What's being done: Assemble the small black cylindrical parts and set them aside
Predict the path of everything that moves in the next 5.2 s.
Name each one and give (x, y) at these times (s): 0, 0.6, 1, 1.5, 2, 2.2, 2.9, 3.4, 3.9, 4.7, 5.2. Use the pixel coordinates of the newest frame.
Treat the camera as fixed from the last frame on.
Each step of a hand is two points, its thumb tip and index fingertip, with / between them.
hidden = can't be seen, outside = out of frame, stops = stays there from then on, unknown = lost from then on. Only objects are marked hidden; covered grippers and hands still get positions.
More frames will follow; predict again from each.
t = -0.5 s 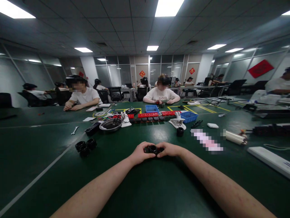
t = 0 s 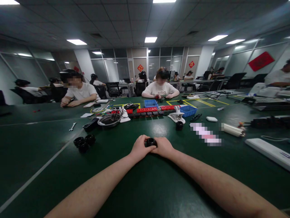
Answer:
right hand: (150, 150)/(153, 144) (155, 150)/(150, 145) (151, 151)/(153, 144) (152, 152)/(147, 143) (156, 150)/(151, 146) (152, 151)/(153, 145) (155, 150)/(150, 145) (154, 152)/(153, 146) (150, 153)/(150, 141) (151, 151)/(153, 144) (152, 151)/(147, 142)

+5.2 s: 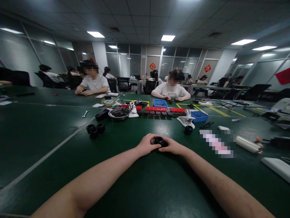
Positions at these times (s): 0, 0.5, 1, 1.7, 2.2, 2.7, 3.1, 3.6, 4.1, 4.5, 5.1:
right hand: (159, 150)/(155, 140) (161, 149)/(158, 143) (156, 149)/(158, 140) (162, 149)/(157, 142) (159, 149)/(161, 143) (160, 150)/(156, 140) (162, 149)/(157, 142) (157, 147)/(161, 142) (161, 149)/(157, 140) (162, 149)/(159, 143) (156, 147)/(159, 139)

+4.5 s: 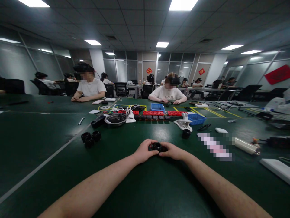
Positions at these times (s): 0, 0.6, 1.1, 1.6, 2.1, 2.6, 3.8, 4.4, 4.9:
right hand: (160, 155)/(156, 149) (153, 153)/(157, 144) (159, 156)/(154, 142) (158, 155)/(158, 149) (155, 156)/(154, 144) (160, 156)/(155, 150) (161, 156)/(156, 150) (154, 153)/(159, 148) (160, 156)/(154, 146)

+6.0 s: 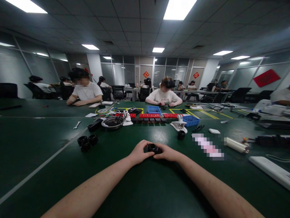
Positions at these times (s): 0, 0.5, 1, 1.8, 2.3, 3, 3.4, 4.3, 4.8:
right hand: (154, 157)/(150, 147) (156, 157)/(152, 152) (150, 155)/(154, 150) (156, 158)/(152, 153) (151, 155)/(155, 151) (156, 157)/(153, 152) (154, 158)/(156, 152) (156, 156)/(150, 145) (154, 156)/(154, 150)

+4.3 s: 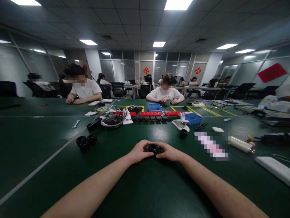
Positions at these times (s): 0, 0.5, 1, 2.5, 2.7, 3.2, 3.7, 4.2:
right hand: (157, 157)/(151, 145) (156, 157)/(155, 151) (151, 155)/(154, 144) (156, 157)/(152, 150) (156, 157)/(154, 151) (152, 159)/(153, 147) (156, 157)/(152, 151) (151, 157)/(156, 151)

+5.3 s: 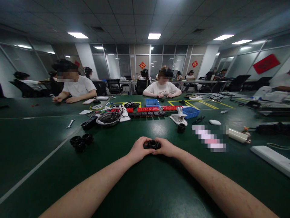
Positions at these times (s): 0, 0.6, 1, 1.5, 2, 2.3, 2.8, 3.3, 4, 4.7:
right hand: (153, 154)/(155, 147) (152, 156)/(150, 143) (155, 154)/(151, 147) (150, 151)/(154, 146) (155, 155)/(151, 146) (155, 153)/(151, 147) (151, 152)/(155, 145) (155, 154)/(151, 147) (151, 152)/(155, 146) (156, 154)/(150, 144)

